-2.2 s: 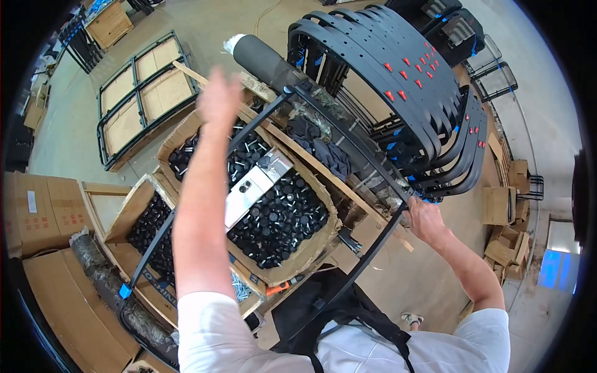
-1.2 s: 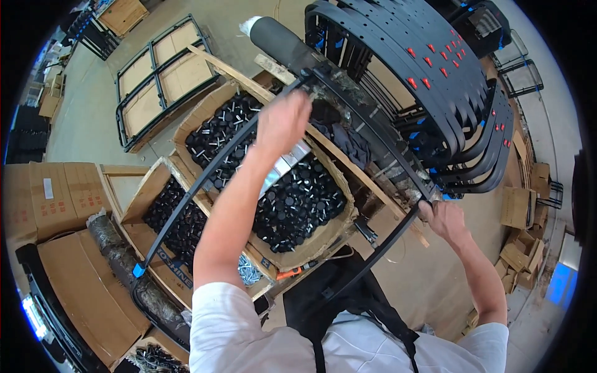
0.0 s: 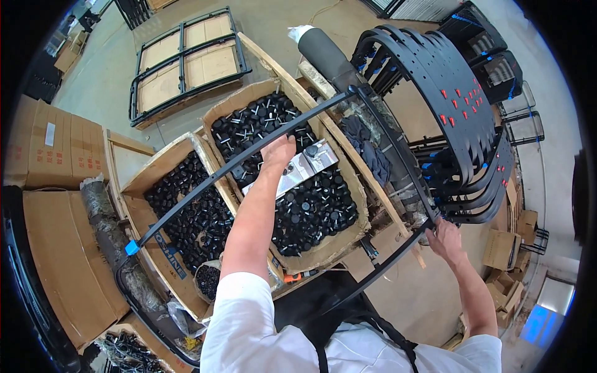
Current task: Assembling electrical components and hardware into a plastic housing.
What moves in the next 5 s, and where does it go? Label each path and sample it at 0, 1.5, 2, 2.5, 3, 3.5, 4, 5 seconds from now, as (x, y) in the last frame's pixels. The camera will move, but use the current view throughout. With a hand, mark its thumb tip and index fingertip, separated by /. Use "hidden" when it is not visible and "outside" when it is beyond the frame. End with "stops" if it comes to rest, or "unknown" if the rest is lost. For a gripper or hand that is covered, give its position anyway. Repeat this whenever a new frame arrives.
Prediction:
black metal tube frame with blue clips: (280, 214) (250, 227) (249, 229) (243, 240) (242, 243) (243, 236) (245, 238) (244, 242)
left hand: (295, 137)/(284, 133) (294, 309)/(287, 301) (292, 305)/(285, 298) (288, 307)/(279, 300) (286, 306)/(280, 298) (288, 303)/(282, 296) (288, 303)/(283, 296) (288, 308)/(283, 301)
right hand: (432, 229)/(438, 227) (437, 182)/(441, 168) (443, 180)/(433, 170) (427, 180)/(437, 171) (427, 186)/(436, 181) (423, 180)/(431, 174) (425, 181)/(430, 178) (430, 194)/(437, 185)

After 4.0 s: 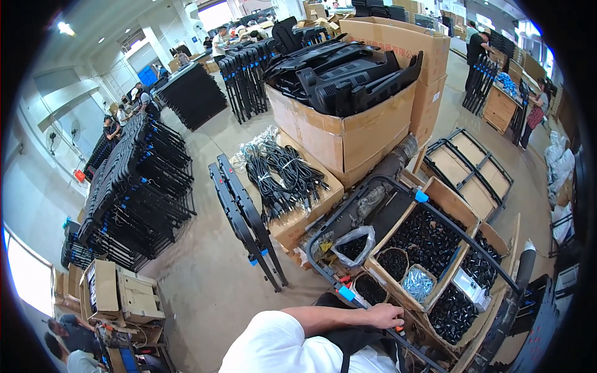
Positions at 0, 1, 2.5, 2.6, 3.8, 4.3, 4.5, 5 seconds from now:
black metal tube frame with blue clips: (415, 278) (418, 278) (431, 279) (431, 280) (433, 285) (431, 284) (429, 282) (424, 280)
left hand: (401, 322)/(398, 318) (400, 323)/(396, 319) (395, 322)/(398, 313) (394, 322)/(397, 314) (404, 355)/(414, 349) (409, 350)/(416, 349) stops
right hand: outside outside (477, 242)/(477, 235) (476, 241)/(477, 235) (471, 230)/(475, 226) (476, 233)/(482, 234) stops

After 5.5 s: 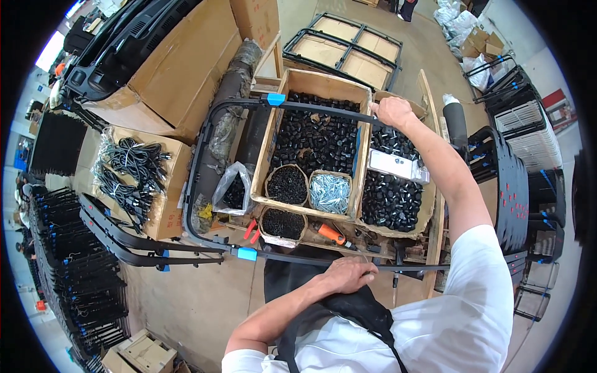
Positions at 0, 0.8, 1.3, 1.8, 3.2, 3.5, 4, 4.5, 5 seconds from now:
black metal tube frame with blue clips: (331, 189) (326, 189) (329, 189) (323, 189) (312, 191) (313, 190) (328, 191) (324, 189) (322, 186)
left hand: (370, 276)/(374, 271) (374, 277)/(375, 272) (367, 270)/(372, 268) (375, 271)/(373, 257) (287, 255)/(282, 249) (289, 256)/(285, 251) (353, 279)/(354, 258) (348, 272)/(344, 257) (351, 271)/(347, 257)
right hand: (372, 108)/(384, 108) (390, 115)/(390, 114) (386, 113)/(388, 112) (375, 113)/(374, 108) (376, 274)/(382, 270) (371, 269)/(385, 264) (363, 265)/(372, 260) (363, 283)/(380, 271) (363, 260)/(376, 254)

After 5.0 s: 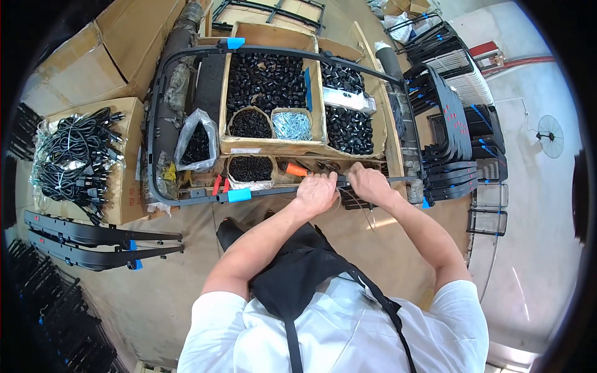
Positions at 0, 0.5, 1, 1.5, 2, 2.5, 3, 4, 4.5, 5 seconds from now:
black metal tube frame with blue clips: (287, 119) (287, 119) (288, 120) (289, 120) (288, 121) (290, 120) (290, 120) (325, 121) (325, 119) (302, 119)
left hand: (336, 195)/(328, 182) (335, 196)/(328, 184) (337, 194)/(329, 183) (336, 194)/(328, 183) (335, 193)/(328, 179) (334, 193)/(327, 180) (334, 194)/(326, 181) (345, 188)/(343, 182) (347, 188)/(338, 181) (337, 184)/(335, 180)
right hand: (346, 178)/(355, 172) (347, 177)/(362, 182) (359, 191)/(363, 186) (365, 188)/(366, 185) (362, 186)/(361, 183) (358, 185)/(358, 184) (356, 184)/(358, 183) (337, 188)/(337, 186) (320, 171)/(318, 162) (351, 212)/(345, 203)

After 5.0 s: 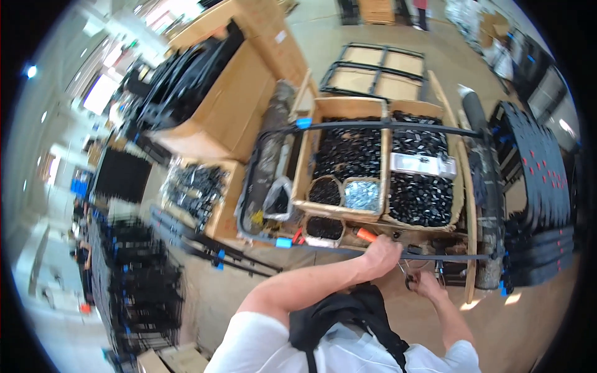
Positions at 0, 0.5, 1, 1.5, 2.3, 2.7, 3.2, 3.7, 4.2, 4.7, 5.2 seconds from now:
black metal tube frame with blue clips: (368, 189) (367, 193) (368, 185) (344, 190) stops
black-handled scissors: (409, 278) (434, 267) (374, 224) (254, 183) (204, 175) (197, 177) (196, 197) (190, 199) (188, 199) (190, 198) (192, 185)
white cable tie: hidden (190, 179) (190, 179) (191, 171) (197, 173) (144, 184) hidden hidden hidden hidden hidden
left hand: (391, 255)/(388, 251) (403, 258)/(399, 249) (408, 260)/(413, 248) (204, 171)/(203, 171) (206, 178)/(209, 181) (152, 183)/(156, 182) (195, 200)/(193, 200) (188, 200)/(189, 205) (187, 203)/(187, 207) (190, 201)/(190, 206) (180, 200)/(177, 200)
right hand: (412, 287)/(412, 278) (431, 281)/(432, 266) (365, 231)/(368, 209) (253, 193)/(256, 184) (201, 175)/(206, 179) (194, 178)/(197, 181) (193, 196)/(198, 200) (189, 199)/(195, 201) (189, 201)/(194, 205) (189, 198)/(192, 202) (192, 188)/(191, 187)

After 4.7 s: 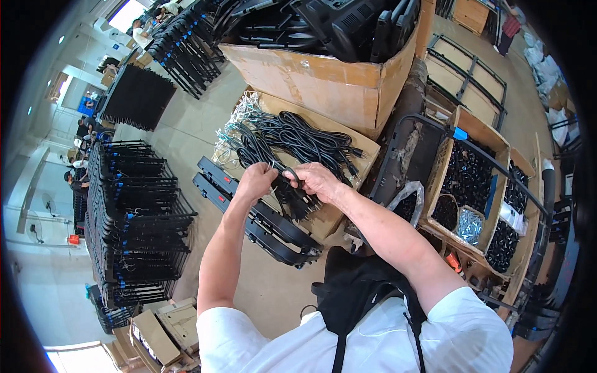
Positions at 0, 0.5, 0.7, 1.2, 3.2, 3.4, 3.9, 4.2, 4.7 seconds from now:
black-handled scissors: (288, 173) (302, 156) (335, 167) (404, 207) hidden hidden hidden hidden hidden
white cable tie: hidden hidden hidden hidden (345, 318) (297, 306) (324, 284) (302, 280) (309, 303)
white cable tie: (273, 166) (252, 164) hidden hidden (342, 324) (300, 314) (325, 287) (303, 286) (312, 294)
left hand: (276, 172)/(272, 179) (258, 167)/(249, 163) (248, 170)/(241, 167) (248, 178)/(243, 178) (329, 306)/(337, 304) (278, 300)/(285, 297) (241, 259)/(251, 255) (289, 283)/(305, 281) (313, 298)/(319, 301)
right hand: (286, 174)/(289, 180) (305, 164)/(298, 159) (338, 174)/(330, 168) (404, 226)/(400, 210) (353, 313)/(353, 316) (314, 299)/(317, 309) (341, 278)/(339, 287) (316, 283)/(315, 291) (306, 310)/(315, 303)

